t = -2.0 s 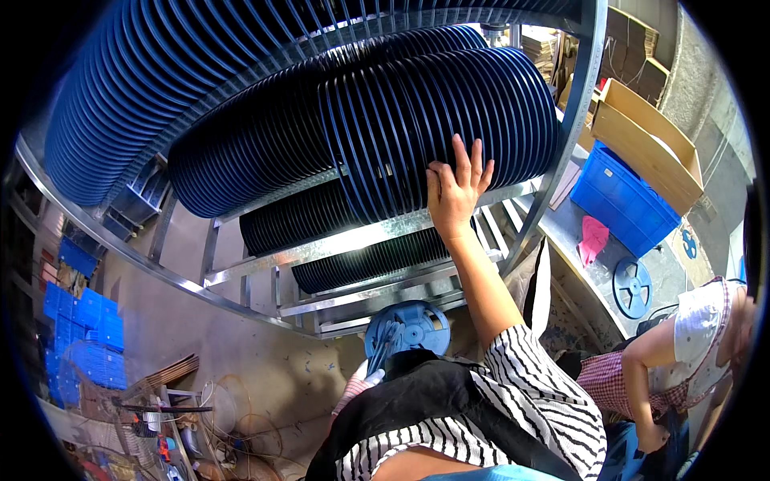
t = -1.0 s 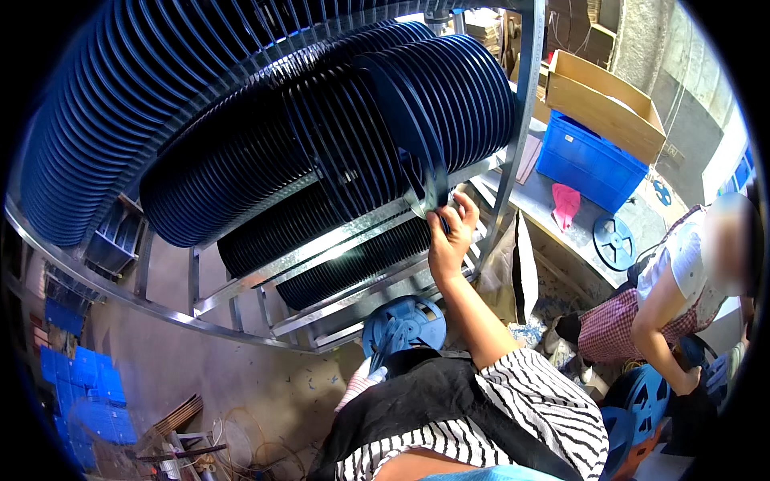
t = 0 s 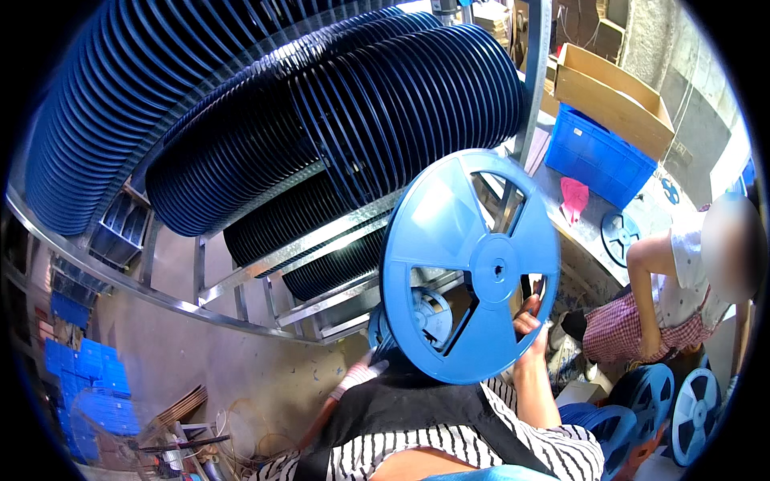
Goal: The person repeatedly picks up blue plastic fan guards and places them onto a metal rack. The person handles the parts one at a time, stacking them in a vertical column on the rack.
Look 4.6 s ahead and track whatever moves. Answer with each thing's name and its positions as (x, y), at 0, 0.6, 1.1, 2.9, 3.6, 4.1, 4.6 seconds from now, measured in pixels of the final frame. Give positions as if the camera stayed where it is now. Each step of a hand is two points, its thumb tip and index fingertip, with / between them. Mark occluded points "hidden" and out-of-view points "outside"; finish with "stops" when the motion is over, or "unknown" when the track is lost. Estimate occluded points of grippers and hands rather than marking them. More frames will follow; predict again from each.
blue plastic reel: (481, 267) (501, 125) (502, 126) (413, 100) hidden hidden hidden
blue plastic reel: (383, 348) (396, 336) (400, 337) hidden (391, 336) (386, 339) (295, 328)
left hand: (388, 364)/(379, 347) (397, 361)/(390, 346) (405, 360)/(395, 345) unknown
right hand: (539, 301)/(535, 284) (586, 157)/(580, 130) (591, 156)/(590, 136) (431, 169)/(437, 145) (433, 160)/(460, 134) (407, 213)/(422, 177) (395, 322)/(387, 303)

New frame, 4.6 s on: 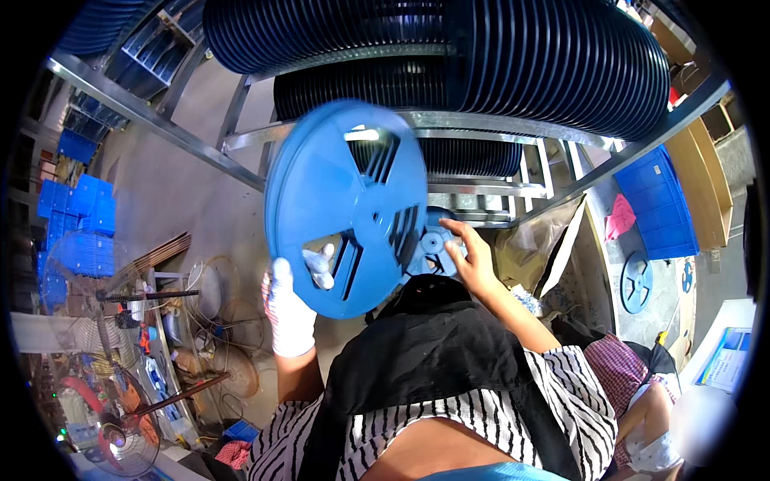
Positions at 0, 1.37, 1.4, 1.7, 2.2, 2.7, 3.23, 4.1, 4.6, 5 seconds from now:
blue plastic reel: (355, 212) (330, 198) (329, 196) (313, 190) (242, 226) (264, 192) (403, 35) (445, 30) hidden hidden
blue plastic reel: (337, 216) (335, 214) (333, 212) (328, 201) (380, 177) (494, 205) (526, 230) (536, 229) (478, 155) (406, 147)
left hand: (276, 260)/(309, 257) (204, 271)/(202, 243) (203, 273)/(200, 246) (312, 251)/(267, 221) (283, 251)/(282, 202) (258, 230)/(299, 177) (419, 60)/(424, 50) (434, 47)/(424, 37) (275, 174)/(267, 140) (292, 219)/(258, 184)
right hand: (446, 244)/(445, 221) (459, 189)/(436, 234) (459, 187)/(436, 231) (462, 176)/(433, 219) (485, 228)/(444, 207) (574, 259)/(544, 247) (572, 284)/(546, 288) (602, 301)/(571, 283) (599, 224)/(568, 229) (547, 179)/(518, 207)

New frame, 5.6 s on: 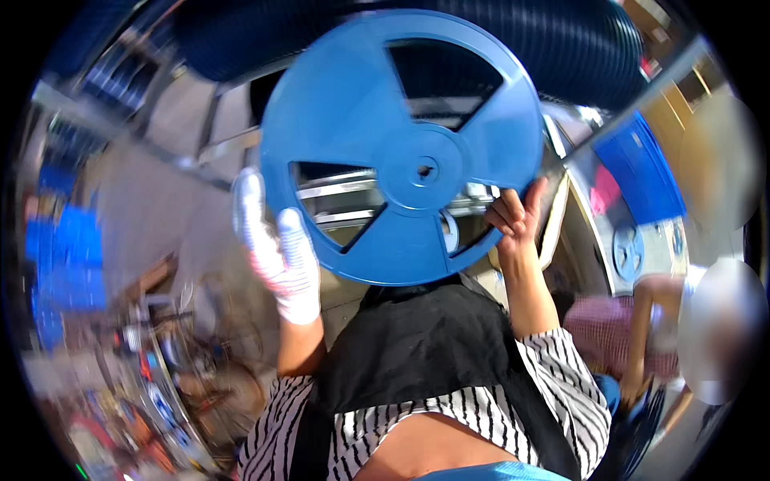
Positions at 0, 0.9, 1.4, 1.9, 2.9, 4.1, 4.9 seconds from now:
blue plastic reel: (411, 159) (586, 260) (558, 217) (541, 196) hidden hidden hidden
left hand: (287, 210)/(250, 182) (492, 211)/(492, 191) (500, 254)/(504, 241) (466, 274)/(460, 262) (429, 291)/(444, 289) (492, 360)/(517, 353) (529, 382)/(531, 383)
right hand: (548, 178)/(510, 175) (607, 279)/(595, 279) (566, 225)/(562, 222) (533, 222)/(545, 207) (507, 404)/(526, 412) (532, 400)/(542, 403) (476, 450)/(484, 455)

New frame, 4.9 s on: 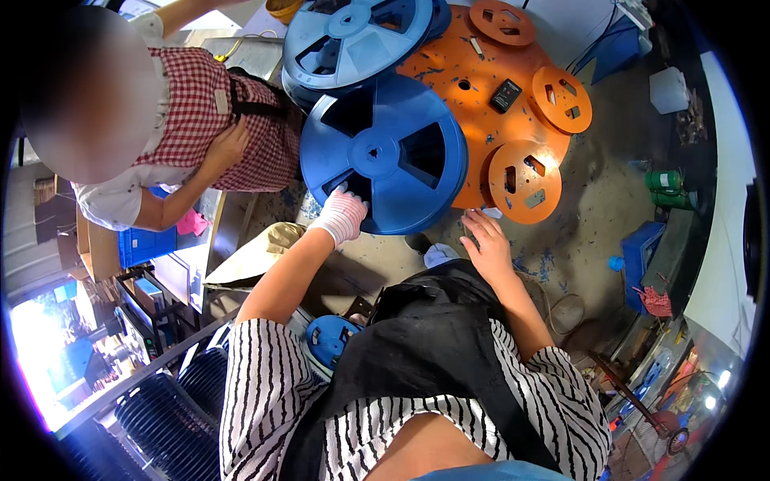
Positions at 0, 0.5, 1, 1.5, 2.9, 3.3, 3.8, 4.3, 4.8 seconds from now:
stack of blue plastic reels: (380, 154) (387, 153) (247, 361) (293, 447) (392, 448) (417, 444) (404, 449) (404, 447) (374, 479)
blue plastic reel: hidden hidden (279, 344) (293, 431) (272, 458) (229, 471) outside outside (227, 479)
left hand: (353, 224)/(358, 207) (361, 226)/(363, 219) (274, 394)/(267, 372) outside/(312, 470) (422, 469)/(410, 466) (445, 461)/(435, 458) (425, 459)/(415, 457) (411, 453)/(406, 449) (387, 476)/(379, 471)
right hand: (464, 239)/(466, 219) (472, 220)/(476, 208) (386, 263)/(376, 252) (348, 399)/(320, 402) (232, 417)/(239, 421) (204, 437)/(214, 442) outside (219, 470)/outside (312, 445)/(297, 464)

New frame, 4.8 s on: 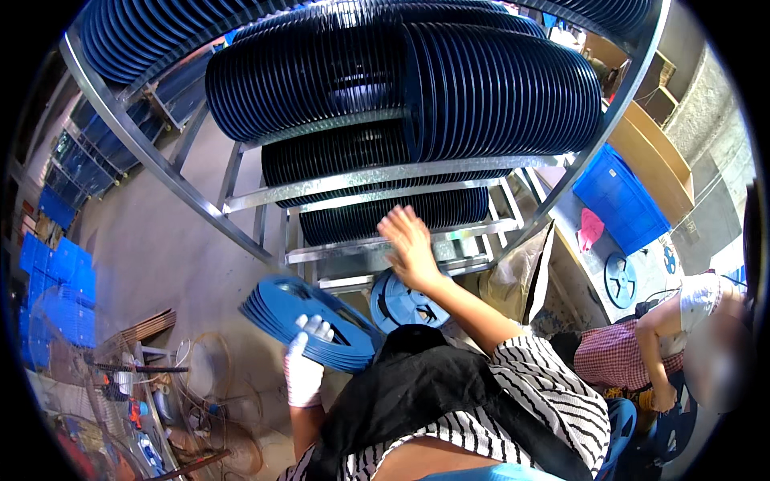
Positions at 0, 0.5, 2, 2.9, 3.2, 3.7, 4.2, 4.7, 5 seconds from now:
stack of blue plastic reels: (310, 322) (308, 309) (290, 381) (289, 352) (284, 353) (276, 296) (306, 329) (280, 369) (283, 384)
blue plastic reel: hidden (317, 305) (349, 175) (421, 84) (408, 96) hidden hidden hidden hidden
blue plastic reel: hidden hidden hidden hidden hidden (282, 288) (313, 276) (312, 248) (316, 195)
left hand: (302, 335)/(305, 317) (245, 395)/(266, 367) (248, 377)/(256, 372) (257, 345)/(268, 340) (256, 341)/(266, 335) (228, 373)/(238, 366) (244, 357)/(255, 342) (239, 349)/(253, 334) (253, 366)/(261, 358)
right hand: (388, 257)/(382, 223) (402, 343)/(383, 323) (448, 194)/(436, 194) (445, 99)/(457, 80) (429, 120)/(436, 91) (378, 328)/(353, 297) (404, 290)/(397, 286) (391, 236)/(387, 239) (410, 195)/(398, 204)

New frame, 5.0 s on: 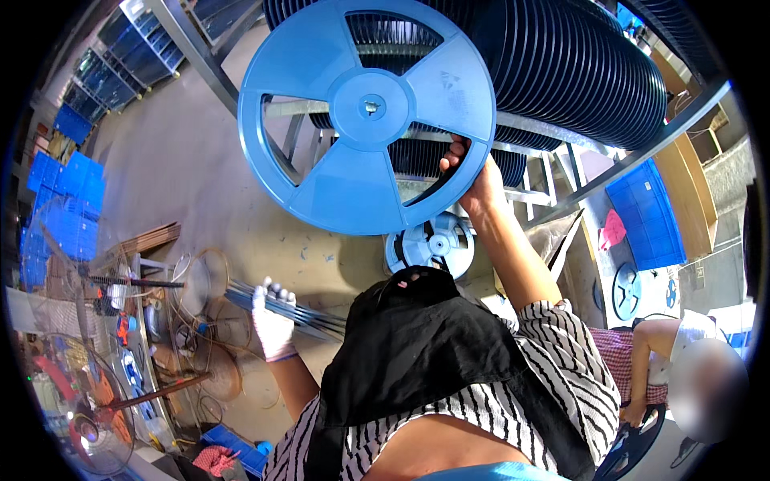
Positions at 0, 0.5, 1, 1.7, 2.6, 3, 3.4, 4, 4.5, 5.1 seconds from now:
stack of blue plastic reels: (286, 310) (298, 292) (305, 273) (317, 213) (351, 221) (291, 240) (287, 239) (294, 205) (301, 203) (314, 181)
blue plastic reel: (369, 111) (524, 47) (499, 25) (482, 37) hidden hidden hidden hidden hidden hidden
blue plastic reel: hidden hidden hidden (330, 209) (410, 202) (427, 116) (508, 90) (500, 23) (474, 46) (474, 46)
left hand: (257, 287)/(267, 279) (287, 278)/(293, 275) (297, 265)/(302, 263) (250, 276)/(274, 234) (275, 234)/(306, 205) (263, 228)/(284, 221) (262, 230)/(281, 225) (285, 206)/(301, 205) (299, 201)/(310, 203) (217, 204)/(251, 189)
right hand: (473, 133)/(458, 138) (567, 107)/(560, 100) (516, 52)/(534, 39) (404, 272)/(394, 229) (503, 239)/(505, 236) (521, 175)/(505, 172) (560, 175)/(548, 167) (524, 76)/(526, 72) (452, 131)/(470, 106) (385, 246)/(369, 228)

